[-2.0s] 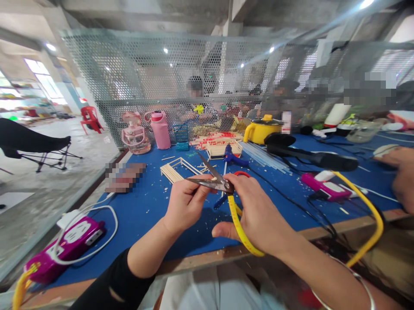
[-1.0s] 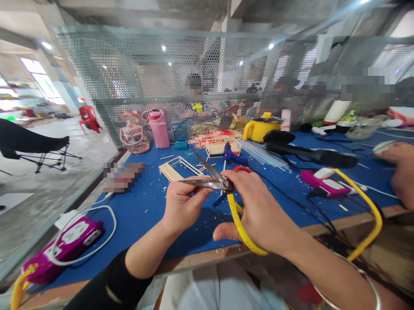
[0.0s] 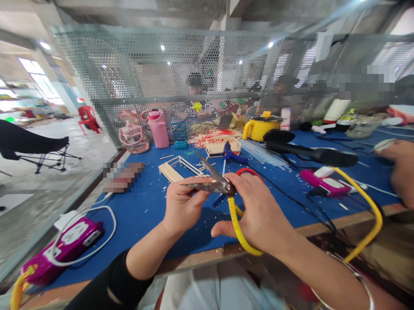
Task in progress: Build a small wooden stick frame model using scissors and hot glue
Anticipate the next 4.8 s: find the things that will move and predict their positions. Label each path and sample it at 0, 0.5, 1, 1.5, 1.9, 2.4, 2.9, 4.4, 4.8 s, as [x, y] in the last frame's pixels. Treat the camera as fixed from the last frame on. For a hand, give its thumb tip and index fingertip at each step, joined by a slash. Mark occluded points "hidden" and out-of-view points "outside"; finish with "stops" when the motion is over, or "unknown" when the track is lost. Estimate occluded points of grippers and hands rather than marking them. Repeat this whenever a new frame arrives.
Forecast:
scissors with yellow and red handles: [230, 189] [229, 187] [231, 191] [232, 192] [233, 192] [233, 192] [230, 189] [234, 191] [240, 183]
left hand: [213, 185]/[214, 182] [211, 181]/[214, 180] [208, 183]/[213, 189] [210, 187]/[218, 192] [213, 186]/[220, 191] [210, 187]/[216, 195] [208, 184]/[214, 190] [214, 188]/[218, 197] [211, 179]/[211, 174]
right hand: [210, 235]/[224, 178] [211, 235]/[222, 176] [217, 245]/[223, 179] [219, 246]/[223, 179] [225, 255]/[223, 177] [225, 243]/[225, 177] [218, 231]/[226, 185] [223, 234]/[228, 188] [224, 205]/[230, 180]

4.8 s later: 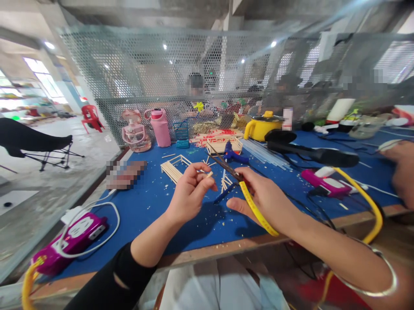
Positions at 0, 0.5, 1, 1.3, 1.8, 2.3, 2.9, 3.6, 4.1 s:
scissors with yellow and red handles: [241, 181] [233, 187] [232, 187] [233, 188] [234, 190] [233, 189] [232, 187] [222, 144] [207, 164]
thin wooden stick: [209, 175] hidden hidden hidden hidden hidden hidden [202, 162] hidden
left hand: [213, 176]/[212, 173] [214, 181]/[215, 185] [213, 182]/[216, 183] [214, 184]/[216, 186] [213, 185]/[218, 188] [216, 185]/[218, 190] [214, 184]/[218, 186] [200, 162]/[204, 162] [191, 171]/[195, 170]
right hand: [224, 202]/[231, 178] [219, 228]/[225, 181] [218, 229]/[224, 175] [222, 233]/[225, 177] [227, 241]/[225, 181] [228, 243]/[223, 179] [224, 231]/[227, 181] [217, 153]/[218, 142] [200, 200]/[202, 165]

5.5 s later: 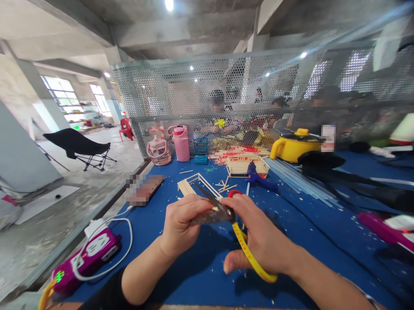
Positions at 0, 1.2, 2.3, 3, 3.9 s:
scissors with yellow and red handles: [232, 217] [318, 232] [314, 244] stops
wooden stick frame model: [196, 187] [196, 187] [200, 195] [212, 189] [214, 188]
thin wooden stick: hidden [182, 205] [216, 178] [216, 190] [211, 185]
left hand: [205, 210]/[217, 210] [190, 177]/[188, 176] [189, 184]/[176, 180] [205, 192]/[197, 172] [206, 192]/[197, 173]
right hand: [224, 276]/[222, 207] [320, 239]/[317, 224] [211, 178]/[212, 182] [213, 194]/[211, 197] [210, 197]/[209, 203]

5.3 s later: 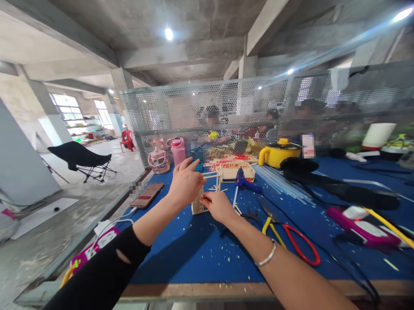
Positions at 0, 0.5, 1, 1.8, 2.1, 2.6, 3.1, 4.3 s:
scissors with yellow and red handles: [278, 226] [278, 226] [278, 226] [278, 226] [278, 226] [278, 226] [278, 226] [263, 231]
left hand: [204, 180]/[203, 181] [202, 182]/[204, 183] [203, 184]/[204, 184] [191, 185]/[190, 183] [191, 188]/[190, 184] [197, 195]/[198, 198] [193, 198]/[193, 201] [184, 193]/[182, 199]
right hand: [202, 200]/[200, 205] [201, 200]/[199, 205] [200, 201]/[200, 205] [201, 193]/[193, 184] [205, 193]/[194, 184] [204, 195]/[200, 193] [201, 200]/[194, 200] [254, 235]/[253, 215]

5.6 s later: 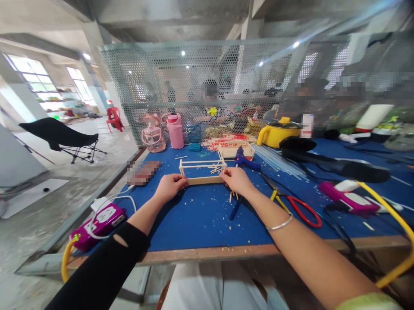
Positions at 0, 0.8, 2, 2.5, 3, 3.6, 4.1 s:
wooden stick frame model: [202, 171] [181, 151] [207, 176] [206, 176] [207, 176] [206, 174] [206, 170]
left hand: [190, 180]/[188, 182] [173, 163]/[172, 167] [192, 181]/[191, 185] [192, 182]/[191, 186] [193, 183]/[191, 184] [188, 173]/[187, 177] [185, 175]/[188, 174]
right hand: [221, 175]/[220, 179] [197, 182]/[201, 171] [222, 181]/[222, 183] [222, 180]/[223, 184] [222, 181]/[224, 183] [222, 176]/[226, 182] [225, 171]/[223, 175]

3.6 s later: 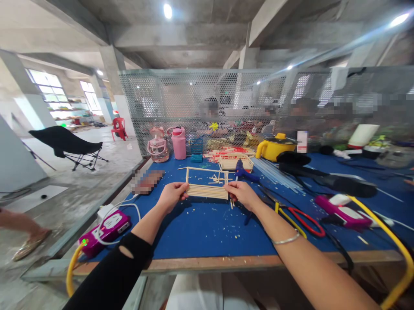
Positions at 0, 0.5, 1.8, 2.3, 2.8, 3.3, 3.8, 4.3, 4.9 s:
wooden stick frame model: [208, 184] [207, 180] [206, 184] [203, 182] [204, 183] [197, 189] [197, 187] [199, 188] [201, 188]
left hand: [191, 183]/[189, 187] [188, 185]/[190, 184] [193, 190]/[191, 191] [189, 183]/[188, 186] [197, 181]/[198, 177] [216, 194]/[219, 196] [218, 195]/[220, 197] [175, 193]/[175, 188] [185, 195]/[185, 195]
right hand: [223, 186]/[226, 192] [225, 182]/[224, 186] [224, 190]/[224, 194] [224, 187]/[224, 179] [221, 191]/[223, 182] [220, 197]/[219, 196] [220, 197]/[220, 195] [218, 196]/[220, 195] [218, 192]/[218, 195]

